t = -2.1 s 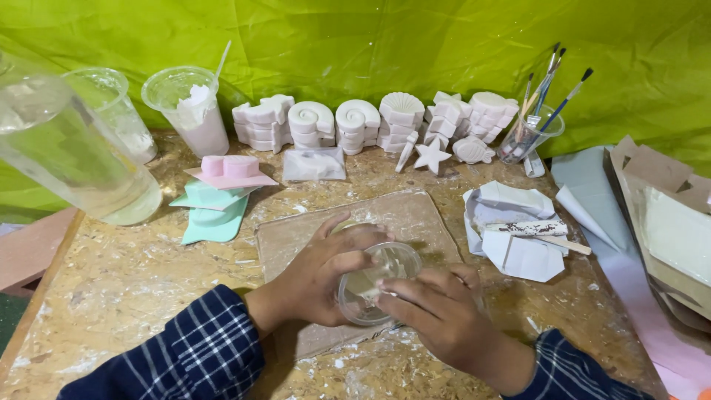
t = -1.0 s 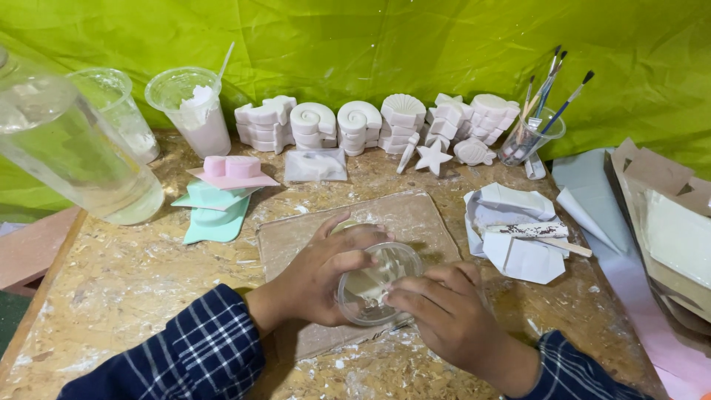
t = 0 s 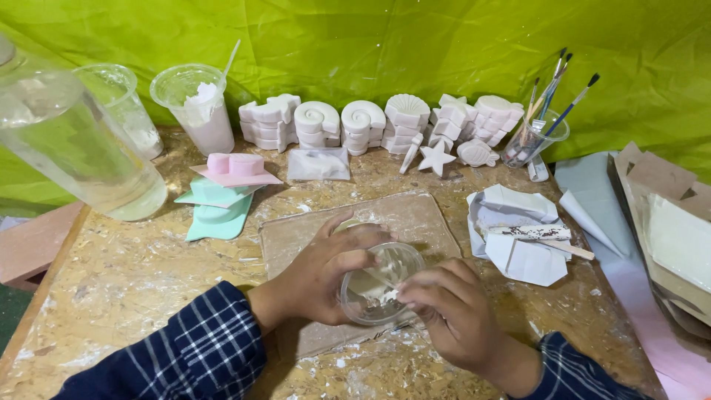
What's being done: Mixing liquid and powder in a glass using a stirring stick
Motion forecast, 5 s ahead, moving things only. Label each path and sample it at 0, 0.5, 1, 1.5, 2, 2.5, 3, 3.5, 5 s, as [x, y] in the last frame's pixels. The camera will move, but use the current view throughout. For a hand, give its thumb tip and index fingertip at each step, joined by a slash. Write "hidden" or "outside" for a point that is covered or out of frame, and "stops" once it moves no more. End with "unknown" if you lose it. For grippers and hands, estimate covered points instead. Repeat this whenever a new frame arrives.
clear plastic stirring stick: [396, 288] [418, 272] [413, 276] [410, 280] [394, 281] [396, 279] [392, 282] [400, 279] [403, 297]
right hand: [410, 300]/[403, 296] [460, 274]/[448, 266] [448, 282]/[440, 278] [441, 297]/[435, 288] [410, 290]/[401, 288] [431, 289]/[406, 288] [420, 293]/[396, 289] [418, 292]/[409, 283] [440, 318]/[432, 307]

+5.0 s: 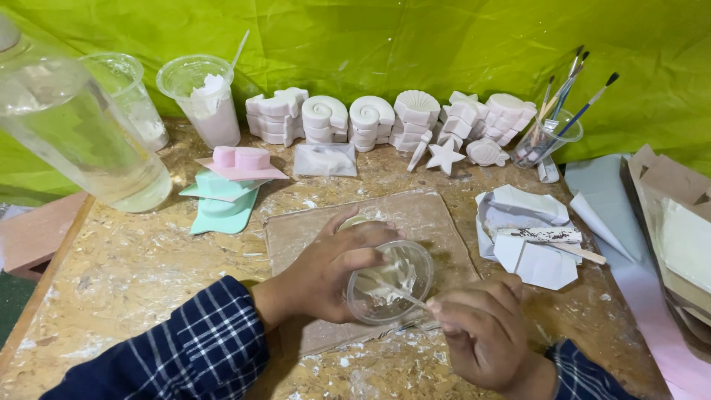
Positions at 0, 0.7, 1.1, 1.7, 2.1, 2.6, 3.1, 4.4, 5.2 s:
clear plastic mixing cup: [388, 281] [388, 281] [388, 281] [388, 282] [383, 274] [386, 276] [382, 258] [271, 240] [281, 236]
clear plastic stirring stick: [411, 299] [415, 304] [402, 284] [401, 293] [389, 287] [398, 276] [420, 248] [264, 204] [276, 199]
translucent plastic powder spoon: [233, 62] [233, 62] [233, 62] [233, 62] [233, 62] [233, 62] [233, 62] [214, 68] [235, 76]
left hand: [384, 313]/[385, 261] [383, 319]/[383, 263] [386, 310]/[382, 262] [385, 317]/[382, 263] [381, 309]/[380, 257] [381, 307]/[385, 252] [393, 300]/[377, 217] [291, 279]/[240, 201] [296, 276]/[254, 202]
right hand: [449, 321]/[440, 310] [451, 318]/[445, 327] [408, 298]/[402, 297] [410, 305]/[404, 311] [408, 295]/[388, 301] [414, 291]/[400, 291] [461, 238]/[443, 236] [204, 44]/[202, 52] [233, 43]/[232, 50]

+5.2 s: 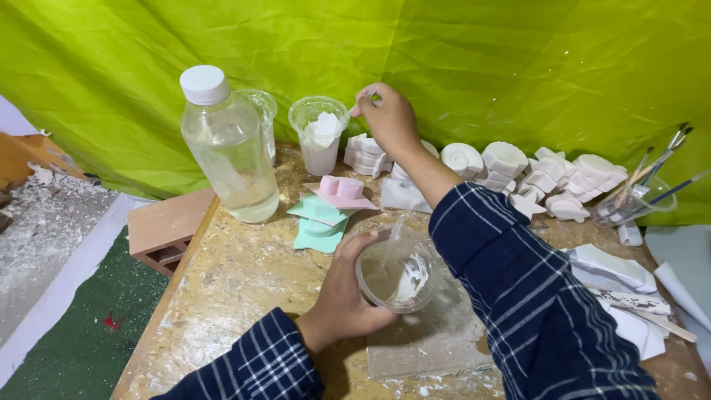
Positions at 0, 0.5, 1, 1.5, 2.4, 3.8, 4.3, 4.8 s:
clear plastic mixing cup: [396, 270] [367, 242] [363, 237] [368, 241] [364, 240] [466, 319] [481, 325] [488, 328]
clear plastic stirring stick: [393, 237] [360, 223] [357, 220] [362, 219] [357, 222] [466, 309] [499, 322] [494, 326]
translucent plastic powder spoon: [345, 116] [350, 110] [379, 113] [409, 254] [350, 113] stops
left hand: [404, 306]/[377, 237] [387, 272]/[325, 212] [388, 267]/[315, 205] [393, 272]/[321, 208] [389, 269]/[333, 211] [467, 343]/[468, 301] [476, 349]/[476, 304] [479, 348]/[480, 309]
right hand: [360, 95]/[356, 99] [380, 92]/[376, 95] [427, 99]/[423, 101] [439, 260]/[432, 254] [368, 122]/[391, 90] [482, 330]/[473, 321] [513, 331]/[508, 335] [503, 339]/[505, 330]

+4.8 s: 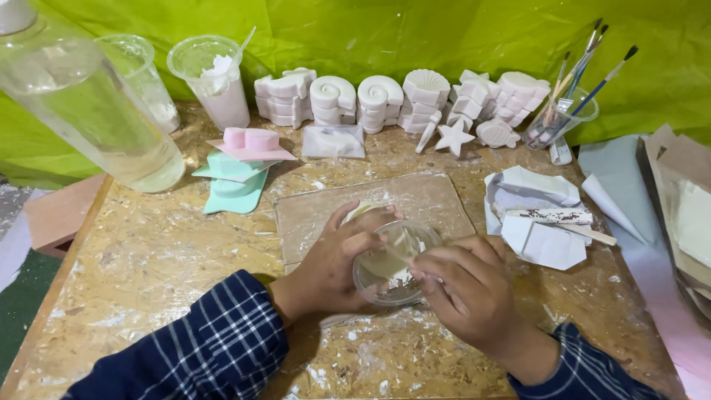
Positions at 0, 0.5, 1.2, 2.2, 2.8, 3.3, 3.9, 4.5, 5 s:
clear plastic stirring stick: [407, 260] [407, 257] [407, 273] [401, 260] [422, 258] [427, 264] [414, 261] [437, 257] [408, 258]
right hand: [416, 272]/[417, 262] [418, 265]/[415, 270] [410, 285]/[410, 280] [417, 273]/[405, 267] [427, 269]/[427, 254] [450, 279]/[451, 274] [433, 268]/[414, 273] [442, 262]/[440, 251] [439, 267]/[413, 268]

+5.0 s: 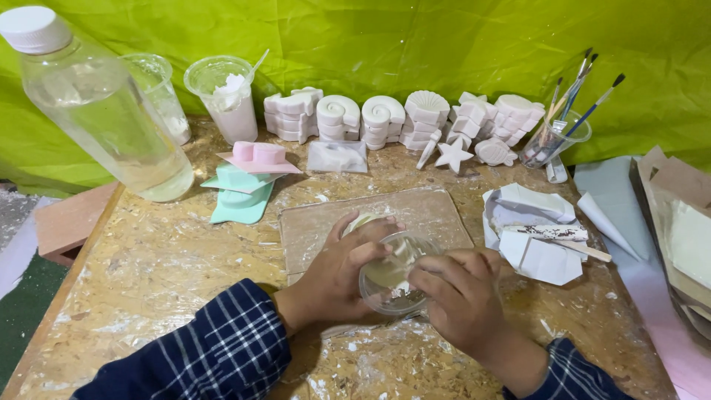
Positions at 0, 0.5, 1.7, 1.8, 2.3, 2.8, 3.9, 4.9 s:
clear plastic stirring stick: [408, 268] [408, 279] [427, 276] [417, 275] [405, 273] [405, 272] [423, 277] [402, 278]
right hand: [438, 278]/[412, 278] [412, 290]/[414, 287] [443, 284]/[445, 277] [427, 288]/[428, 282] [420, 284]/[412, 279] [433, 287]/[412, 282] [435, 288]/[431, 278] [410, 290]/[404, 287]

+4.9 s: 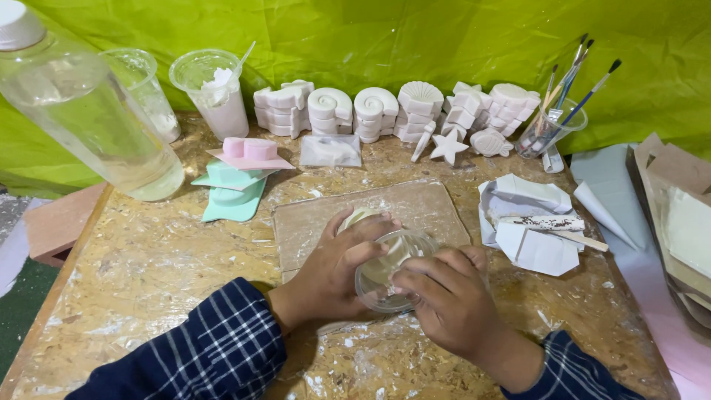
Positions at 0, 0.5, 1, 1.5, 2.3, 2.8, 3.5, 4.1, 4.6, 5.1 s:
clear plastic stirring stick: [397, 273] [429, 260] [413, 272] [408, 271] [403, 270] [412, 260] [409, 258] [402, 265] [401, 278] [408, 281]
right hand: [405, 285]/[398, 282] [445, 267]/[440, 260] [420, 278]/[420, 278] [417, 284]/[415, 281] [417, 283]/[407, 277] [422, 267]/[416, 264] [419, 272]/[412, 267] [422, 277]/[405, 276] [431, 287]/[409, 286] [420, 283]/[413, 288]

